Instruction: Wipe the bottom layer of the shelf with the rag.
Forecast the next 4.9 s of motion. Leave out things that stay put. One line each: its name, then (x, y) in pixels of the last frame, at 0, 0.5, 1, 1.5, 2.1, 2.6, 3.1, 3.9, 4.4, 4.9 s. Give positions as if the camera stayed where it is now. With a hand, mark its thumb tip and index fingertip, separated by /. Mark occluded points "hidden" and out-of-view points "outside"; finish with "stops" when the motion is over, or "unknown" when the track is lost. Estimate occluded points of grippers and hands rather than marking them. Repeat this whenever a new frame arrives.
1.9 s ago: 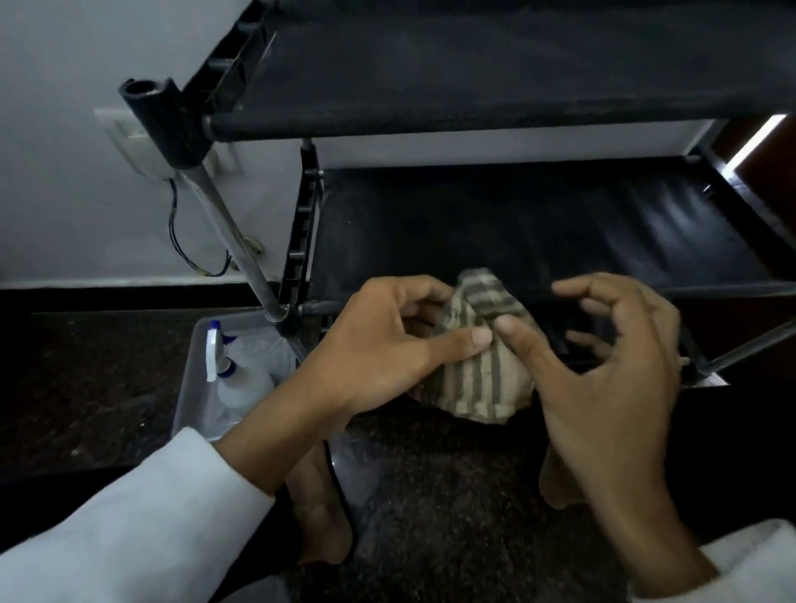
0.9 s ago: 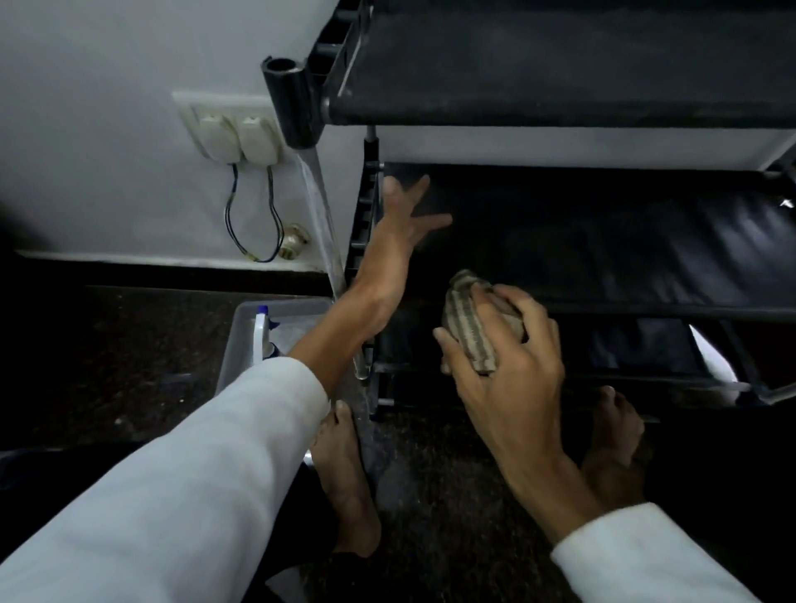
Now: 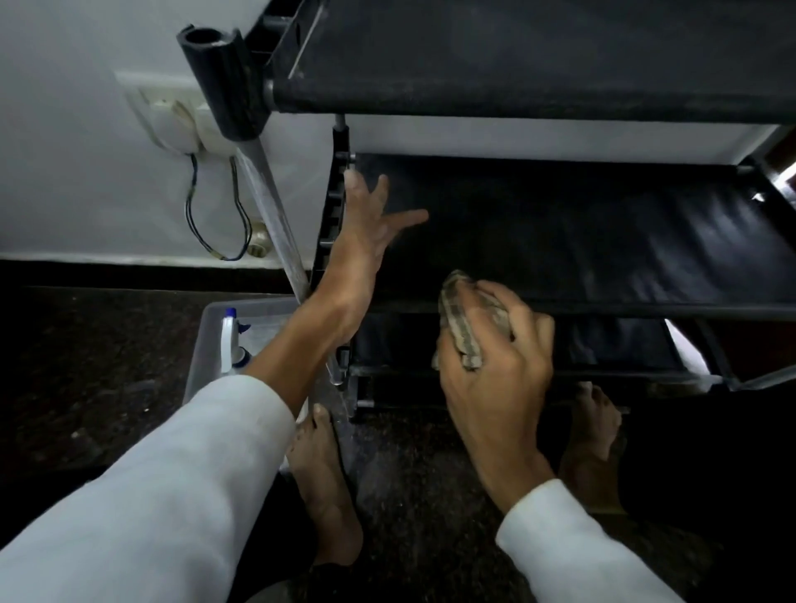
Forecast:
striped beige rag: (466, 321) (558, 322) (621, 368) (566, 322) (526, 313) (495, 308) (488, 315) (793, 336) (646, 312) (764, 312)
left hand: (350, 180)/(380, 182) (427, 213)/(440, 206) (537, 236)/(542, 216) (461, 232)/(454, 216) (440, 218)/(439, 207) (433, 215)/(435, 199) (434, 215)/(435, 197) (639, 268)/(621, 251) (621, 257)/(612, 240) (607, 254)/(608, 241)
right hand: (459, 317)/(461, 287) (551, 323)/(549, 281) (651, 336)/(670, 311) (564, 324)/(594, 290) (539, 321)/(550, 284) (513, 314)/(516, 279) (505, 317)/(504, 281) (788, 335)/outside (652, 318)/(669, 278) (773, 314)/outside

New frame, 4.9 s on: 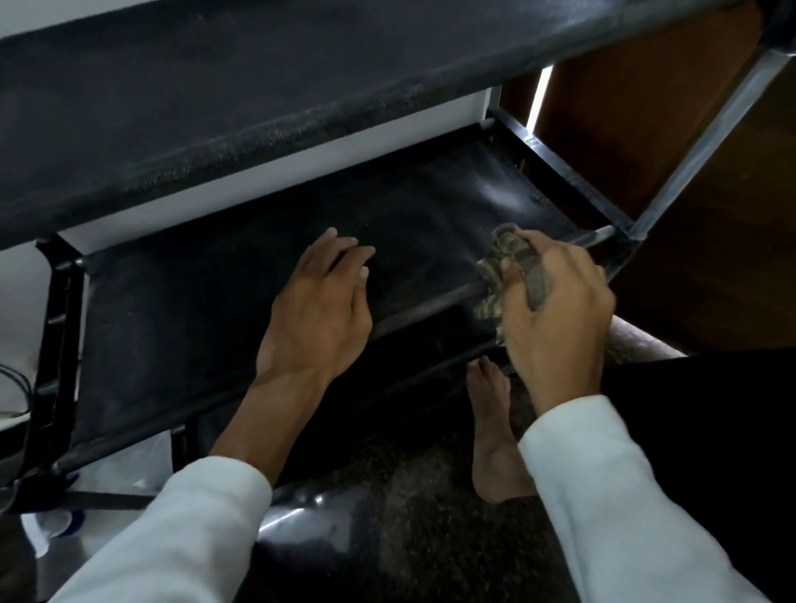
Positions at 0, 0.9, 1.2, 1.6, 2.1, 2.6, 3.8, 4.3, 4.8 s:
striped beige rag: (511, 271) (582, 244) (493, 283) (550, 261) (440, 306) (394, 383) (237, 461) (300, 438) (268, 454)
left hand: (356, 271)/(365, 252) (358, 267)/(359, 245) (361, 270)/(362, 246) (357, 268)/(359, 247) (357, 266)/(360, 239) (328, 326)/(335, 284) (226, 531)/(218, 461) (231, 527)/(219, 453) (244, 518)/(216, 457)
right hand: (517, 272)/(527, 237) (585, 238)/(595, 204) (497, 290)/(498, 247) (564, 278)/(566, 234) (457, 322)/(455, 280) (403, 385)/(412, 358) (234, 469)/(238, 437) (307, 438)/(307, 409) (273, 463)/(267, 422)

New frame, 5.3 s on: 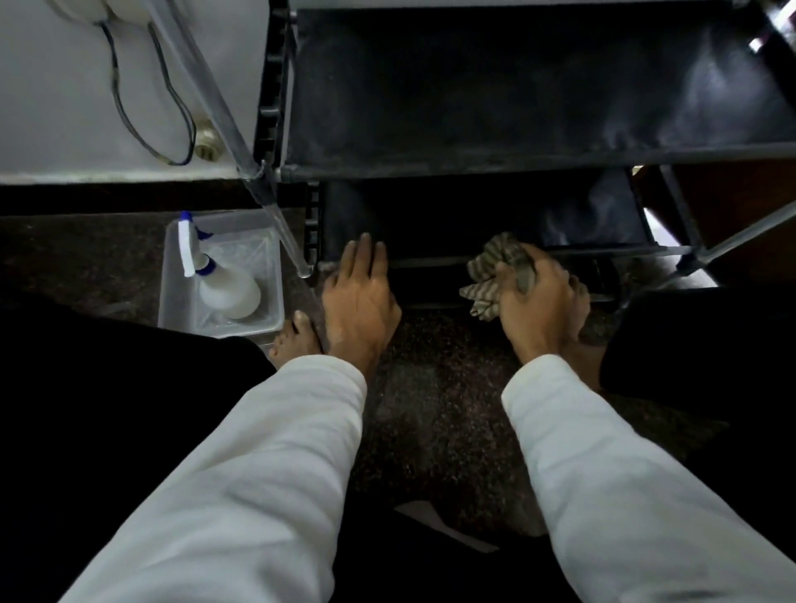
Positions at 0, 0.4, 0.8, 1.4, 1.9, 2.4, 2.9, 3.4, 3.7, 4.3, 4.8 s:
striped beige rag: (495, 274) (524, 230) (475, 273) (438, 276) (441, 266) (469, 260) (451, 260) (618, 256) (615, 256) (633, 252) (626, 256)
left hand: (381, 291)/(376, 244) (438, 254)/(436, 221) (428, 250)/(422, 218) (400, 248)/(399, 208) (391, 249)/(389, 209) (389, 247)/(391, 206) (387, 251)/(392, 208) (431, 243)/(424, 208) (558, 271)/(554, 223) (527, 292)/(548, 221) (524, 297)/(548, 223)
right hand: (506, 266)/(519, 248) (521, 258)/(536, 224) (487, 272)/(492, 239) (445, 260)/(452, 238) (452, 263)/(457, 241) (475, 263)/(484, 237) (461, 267)/(457, 245) (622, 253)/(634, 227) (622, 265)/(645, 231) (636, 260)/(648, 235) (626, 278)/(646, 240)

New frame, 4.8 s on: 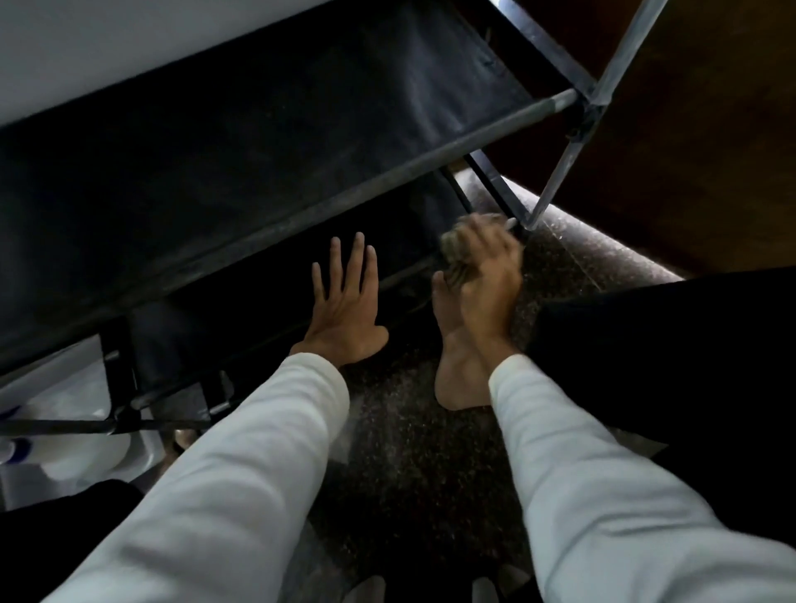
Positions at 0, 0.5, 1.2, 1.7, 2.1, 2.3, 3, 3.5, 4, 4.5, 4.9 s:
striped beige rag: (456, 251) (431, 265) (375, 288) (383, 289) (336, 313) (282, 340) (237, 405) (214, 389) (259, 402) (236, 397) (138, 416)
left hand: (378, 333)/(369, 249) (379, 332)/(369, 249) (330, 360)/(290, 294) (328, 377)/(296, 289) (322, 378)/(294, 290) (290, 397)/(251, 336) (218, 454)/(176, 412) (214, 418)/(174, 396) (246, 414)/(206, 400) (252, 434)/(213, 404) (200, 440)/(169, 424)
right hand: (467, 272)/(466, 229) (440, 264)/(453, 249) (378, 319)/(378, 287) (380, 294)/(387, 273) (345, 321)/(345, 295) (286, 356)/(282, 327) (243, 404)/(238, 389) (203, 403)/(224, 393) (260, 396)/(259, 379) (239, 402)/(240, 389) (140, 421)/(138, 389)

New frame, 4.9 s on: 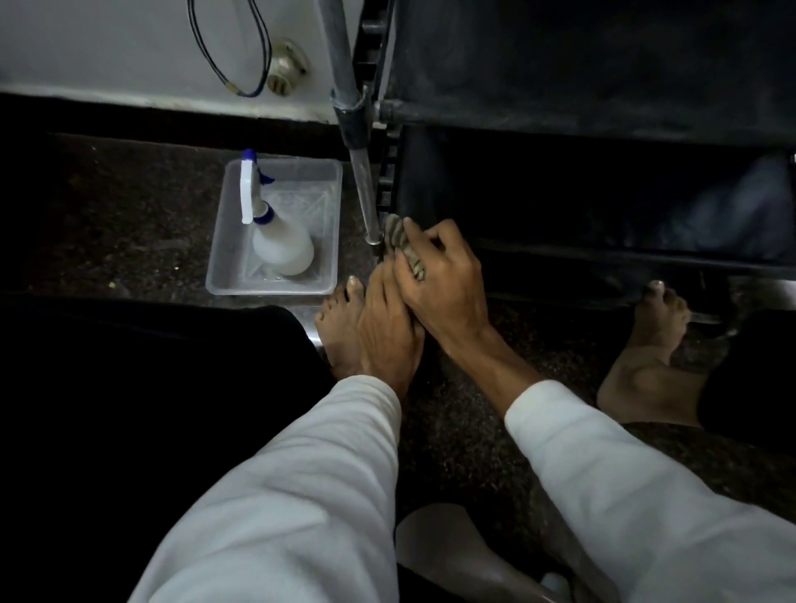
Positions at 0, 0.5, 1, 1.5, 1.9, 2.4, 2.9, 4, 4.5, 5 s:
striped beige rag: (402, 244) (411, 272) (397, 270) (418, 325) (417, 276) (464, 293) (455, 306) (536, 311) (547, 303) (638, 308)
left hand: (412, 297)/(388, 267) (412, 292)/(383, 253) (405, 296)/(373, 253) (397, 295)/(380, 257) (415, 312)/(395, 283) (428, 307)/(424, 267) (427, 318)/(406, 269) (480, 335)/(458, 271) (545, 332)/(538, 284) (537, 347)/(536, 281)
right hand: (405, 248)/(413, 222) (403, 268)/(411, 237) (396, 243)/(400, 234) (410, 292)/(408, 283) (425, 257)/(424, 234) (466, 284)/(467, 260) (458, 283)/(458, 268) (548, 297)/(555, 277) (549, 301)/(547, 284) (637, 309)/(641, 300)

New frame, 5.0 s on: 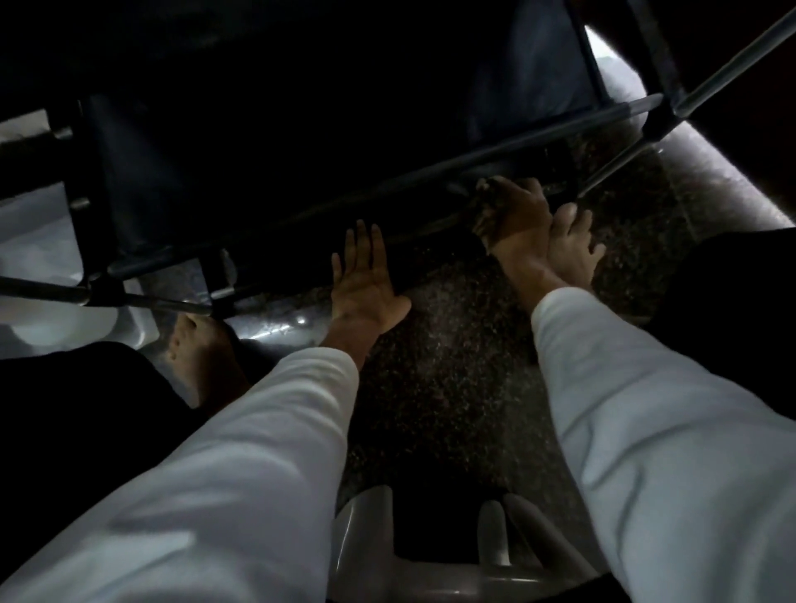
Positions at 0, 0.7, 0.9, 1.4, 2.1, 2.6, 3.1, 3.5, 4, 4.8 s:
striped beige rag: (486, 209) (533, 184) (506, 189) (397, 226) (472, 174) (463, 180) (498, 167) hidden hidden hidden
left hand: (401, 297)/(371, 226) (405, 306)/(372, 226) (406, 303)/(373, 225) (367, 280)/(342, 234) (433, 256)/(421, 198) (430, 258)/(418, 192) (426, 262)/(416, 195) (429, 264)/(419, 196) (297, 293)/(263, 251) (282, 292)/(259, 260)
right hand: (482, 212)/(488, 197) (525, 182)/(525, 169) (514, 196)/(518, 178) (559, 239)/(567, 216) (468, 176)/(458, 173) (472, 185)/(464, 178) (497, 161)/(501, 165) (489, 178)/(481, 171) (395, 202)/(394, 186) (327, 223)/(333, 198)

